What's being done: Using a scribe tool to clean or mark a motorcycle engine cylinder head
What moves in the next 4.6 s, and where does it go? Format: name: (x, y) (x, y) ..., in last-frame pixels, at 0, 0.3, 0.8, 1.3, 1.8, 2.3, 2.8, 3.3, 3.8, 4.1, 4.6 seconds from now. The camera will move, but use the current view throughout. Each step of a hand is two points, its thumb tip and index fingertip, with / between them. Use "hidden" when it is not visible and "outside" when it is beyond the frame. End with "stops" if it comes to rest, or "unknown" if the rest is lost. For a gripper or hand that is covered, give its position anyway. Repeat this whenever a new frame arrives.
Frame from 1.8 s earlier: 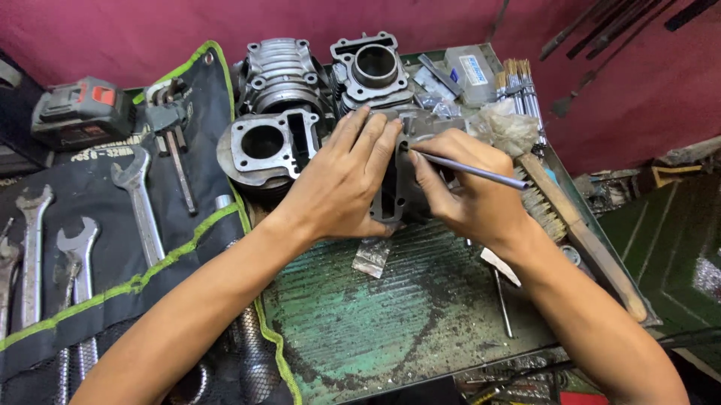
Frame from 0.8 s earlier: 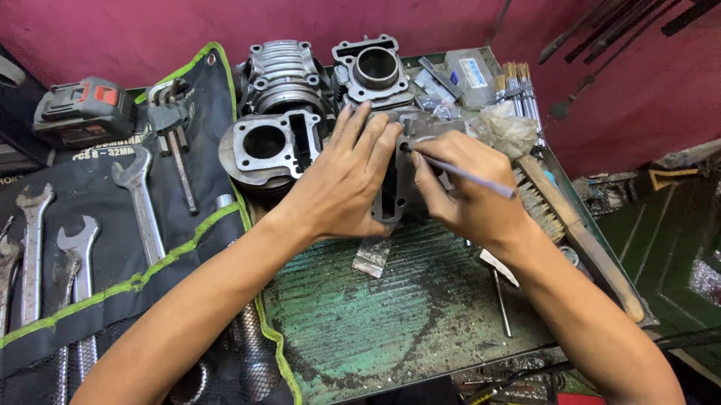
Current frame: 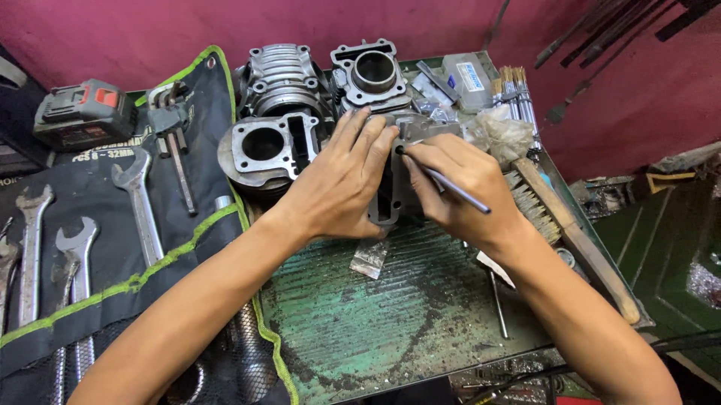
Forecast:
thin silver scribe tool: (446, 182) (433, 182) (456, 177) (476, 160) (466, 169) (472, 156) (462, 174) (457, 164) (455, 165) (454, 163) (539, 146)
right hand: (407, 163)/(405, 158) (404, 162)/(400, 159) (410, 162)/(403, 156) (420, 146)/(421, 148) (413, 148)/(411, 152) (412, 148)/(413, 145) (410, 152)/(406, 152) (403, 154)/(400, 149) (407, 159)/(404, 155) (406, 155)/(400, 153) (462, 131)/(460, 135)

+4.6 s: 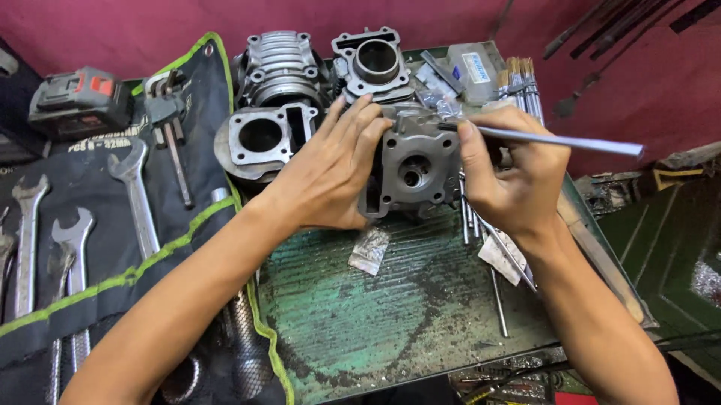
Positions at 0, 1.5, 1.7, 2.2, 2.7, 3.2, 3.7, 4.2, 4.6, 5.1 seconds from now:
thin silver scribe tool: (541, 138) (509, 164) (494, 182) (502, 163) (566, 116) (531, 161) (518, 186) (521, 181) (501, 170) (531, 158)
left hand: (371, 219)/(390, 121) (387, 229)/(394, 102) (382, 234)/(393, 107) (387, 230)/(395, 111) (389, 233)/(391, 110) (395, 232)/(392, 111) (395, 234)/(392, 109) (384, 237)/(401, 109) (401, 241)/(392, 113) (396, 235)/(393, 117)
right hand: (461, 122)/(459, 127) (450, 144)/(455, 142) (448, 153)/(448, 145) (448, 144)/(449, 141) (480, 120)/(478, 132) (460, 147)/(459, 148) (446, 174)/(443, 165) (453, 178)/(452, 170) (452, 193)/(451, 190) (455, 177)/(459, 178)

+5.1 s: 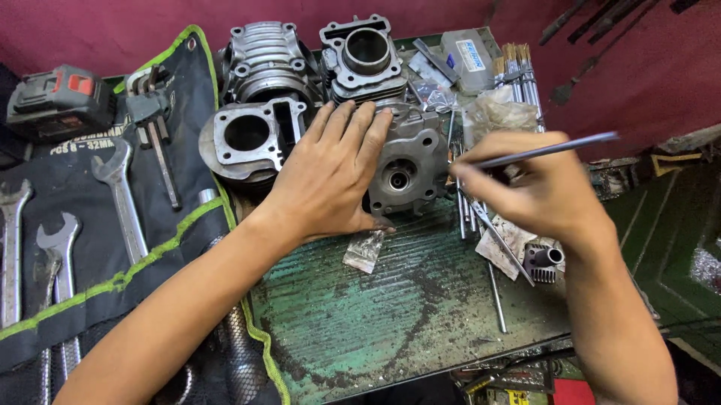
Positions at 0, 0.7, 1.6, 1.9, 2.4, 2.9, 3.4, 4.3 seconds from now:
thin silver scribe tool: (533, 153) (573, 140) (553, 174) (513, 149) (515, 140) (504, 150) (560, 126) (463, 189)
grey finned cylinder head: (394, 165) (397, 164) (380, 152) (381, 157) (380, 155) (380, 154) (382, 148) (387, 142)
left hand: (393, 234)/(387, 111) (402, 231)/(386, 110) (372, 217)/(393, 96) (374, 219)/(396, 96) (371, 211)/(393, 93) (368, 214)/(393, 95) (387, 213)/(385, 84) (393, 199)/(387, 91)
right hand: (453, 174)/(457, 175) (491, 111)/(484, 102) (479, 137)/(477, 126) (450, 179)/(451, 184) (462, 165)/(469, 170) (445, 193)/(446, 197) (478, 141)/(482, 150) (422, 210)/(424, 201)

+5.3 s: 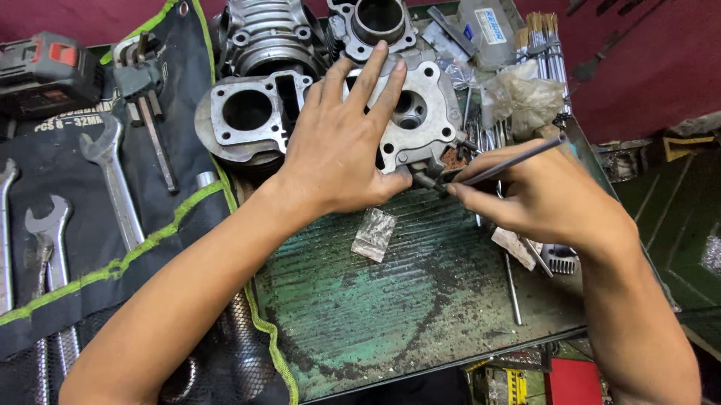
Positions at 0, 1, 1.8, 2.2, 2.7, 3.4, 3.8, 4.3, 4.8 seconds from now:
thin silver scribe tool: (500, 166) (528, 196) (569, 167) (565, 194) (560, 172) (518, 203) (537, 181) (571, 172) (556, 136)
grey finned cylinder head: (403, 117) (399, 117) (401, 120) (396, 119) (397, 120) (389, 117) stops
left hand: (410, 183)/(403, 64) (402, 180)/(396, 61) (416, 166)/(403, 95) (412, 133)/(396, 82) (412, 135)/(397, 82) (408, 124)/(391, 75) (408, 124)/(391, 76) (408, 128)/(393, 79) (408, 133)/(393, 80)
right hand: (454, 193)/(453, 183) (459, 217)/(460, 208) (492, 154)/(495, 152) (491, 184)/(492, 176) (492, 163)/(491, 148) (478, 185)/(469, 170) (487, 158)/(479, 142) (496, 122)/(496, 113) (475, 137)/(479, 129)

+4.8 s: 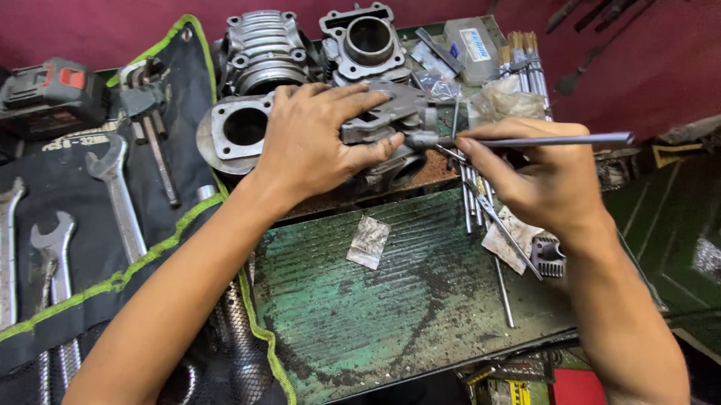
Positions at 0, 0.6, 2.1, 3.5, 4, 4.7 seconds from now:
thin silver scribe tool: (534, 142) (505, 178) (465, 206) (488, 219) (487, 214) (485, 221)
grey finned cylinder head: (382, 133) (380, 131) (390, 135) (394, 135) stops
left hand: (399, 143)/(384, 95) (398, 143)/(385, 95) (401, 150)/(393, 102) (404, 164)/(398, 108) (410, 189)/(408, 125) (407, 183)/(408, 123)
right hand: (460, 145)/(463, 137) (441, 166)/(435, 155) (429, 189)/(425, 171) (446, 218)/(465, 209) (439, 215)/(447, 198) (444, 223)/(444, 197)

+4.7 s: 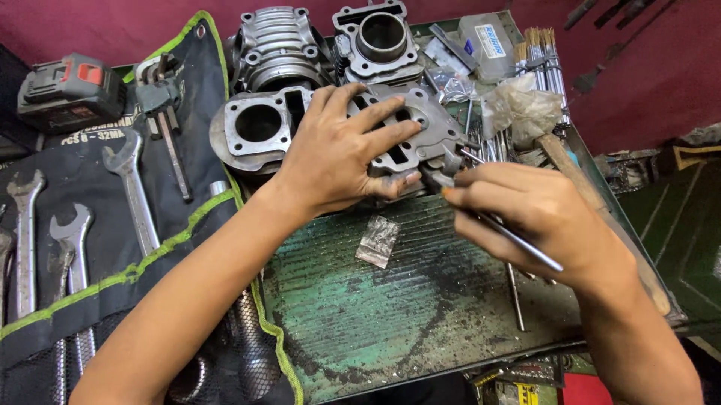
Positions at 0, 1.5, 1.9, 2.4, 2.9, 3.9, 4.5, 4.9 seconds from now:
thin silver scribe tool: (496, 225) (475, 222) (481, 210) (474, 203) (471, 207) (532, 221) (493, 212) (497, 223)
grey finned cylinder head: (407, 137) (403, 135) (404, 135) (403, 134) (400, 135) (407, 165) (398, 163) (397, 163)
left hand: (416, 184)/(418, 123) (409, 166)/(408, 113) (406, 165)/(409, 114) (403, 161)/(408, 112) (405, 163)/(404, 113) (404, 136)/(405, 125) (402, 141)/(388, 110) (401, 215)/(388, 105)
right hand: (453, 226)/(454, 199) (439, 216)/(442, 198) (445, 208)/(441, 184) (436, 200)/(431, 180) (438, 201)/(432, 183) (481, 193)/(485, 195) (448, 196)/(455, 189) (445, 197)/(449, 188)

